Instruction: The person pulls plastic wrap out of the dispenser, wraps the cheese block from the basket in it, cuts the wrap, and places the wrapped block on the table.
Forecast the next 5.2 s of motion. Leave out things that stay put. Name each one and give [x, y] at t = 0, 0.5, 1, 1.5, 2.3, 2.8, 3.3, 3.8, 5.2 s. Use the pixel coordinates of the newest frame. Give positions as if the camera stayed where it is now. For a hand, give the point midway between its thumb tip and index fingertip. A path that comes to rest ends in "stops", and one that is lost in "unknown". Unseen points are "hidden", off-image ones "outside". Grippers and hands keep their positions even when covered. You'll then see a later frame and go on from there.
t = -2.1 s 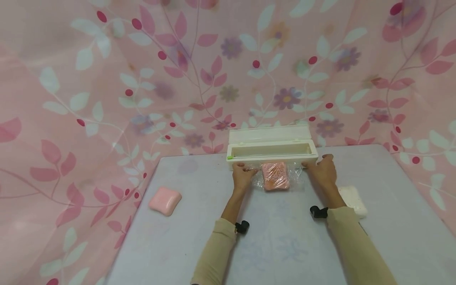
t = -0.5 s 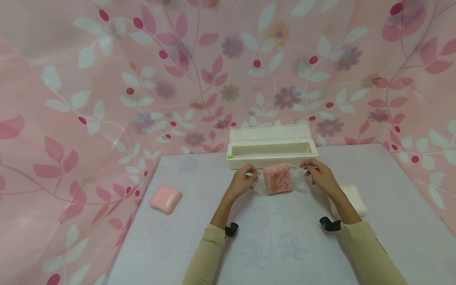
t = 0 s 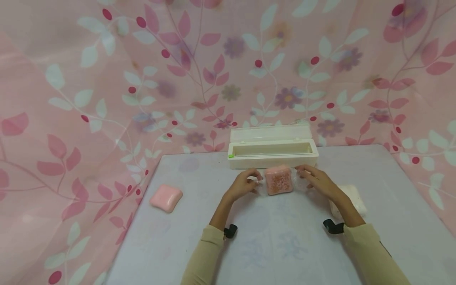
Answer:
pink block wrapped in plastic: [279, 180] [279, 182] [278, 183] [277, 207] [273, 219] stops
left hand: [259, 182] [263, 185] [265, 180] [272, 187] [271, 195] [268, 250] [268, 248] [269, 245] [267, 224]
right hand: [297, 172] [293, 181] [291, 187] [282, 224] [285, 248] [285, 252] [280, 251] [276, 246] [275, 230]

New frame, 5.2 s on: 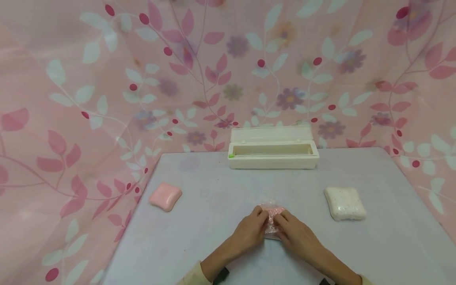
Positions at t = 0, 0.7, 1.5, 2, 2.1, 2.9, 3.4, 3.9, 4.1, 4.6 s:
left hand: [266, 225] [267, 230] [267, 232] [276, 223] [279, 223] [281, 232] [274, 224] [274, 227] [271, 228] [267, 227]
right hand: [274, 231] [277, 235] [277, 233] [286, 220] [288, 216] [293, 209] [293, 210] [293, 211] [291, 212] [288, 219]

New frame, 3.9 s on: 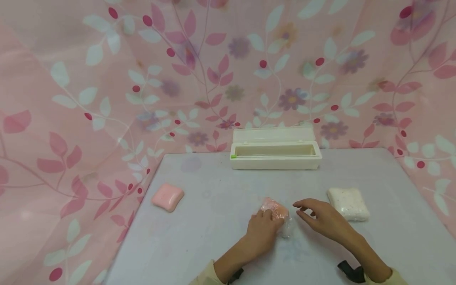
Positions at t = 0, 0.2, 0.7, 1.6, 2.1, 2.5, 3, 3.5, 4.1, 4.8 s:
pink block wrapped in plastic: [273, 215] [275, 219] [274, 221] [272, 218] [273, 220] [273, 221] [272, 222] [271, 222] [273, 218] [276, 228]
left hand: [276, 228] [273, 229] [269, 228] [266, 239] [266, 223] [268, 217] [271, 222] [266, 233] [266, 221] [269, 230]
right hand: [295, 212] [294, 213] [290, 220] [271, 238] [278, 227] [278, 226] [273, 225] [277, 233] [280, 223] [280, 233]

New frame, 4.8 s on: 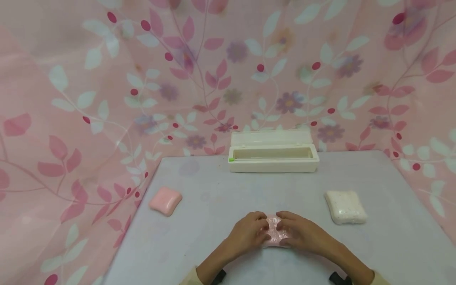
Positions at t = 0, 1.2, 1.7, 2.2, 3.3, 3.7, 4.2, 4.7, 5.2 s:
pink block wrapped in plastic: [274, 231] [321, 182] [339, 176] [338, 178] [333, 175] stops
left hand: [267, 232] [265, 229] [263, 231] [258, 230] [256, 229] [246, 188] [244, 158] [243, 157] [242, 151]
right hand: [279, 236] [329, 184] [345, 178] [337, 172] [300, 157] [300, 155] [300, 154] [300, 154] [301, 149]

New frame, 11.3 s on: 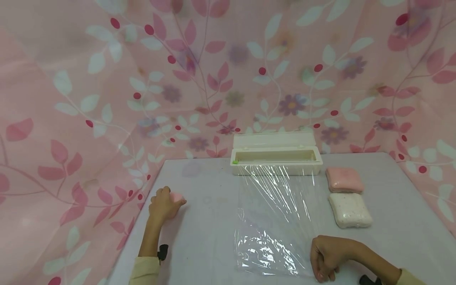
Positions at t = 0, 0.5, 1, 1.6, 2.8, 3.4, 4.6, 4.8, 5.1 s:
smooth pink block: [170, 202] [171, 201] [189, 198] [252, 201] [277, 217] stops
clear plastic wrap sheet: [276, 216] [277, 216] [277, 216] [277, 217] [280, 216] [279, 217] [278, 202] stops
left hand: [174, 197] [170, 203] [191, 199] [250, 207] [275, 223] [257, 258] [241, 220] [243, 211] [244, 204]
right hand: [319, 282] [319, 280] [318, 281] [317, 281] [316, 280] [316, 280] [318, 232] [317, 216] [312, 203]

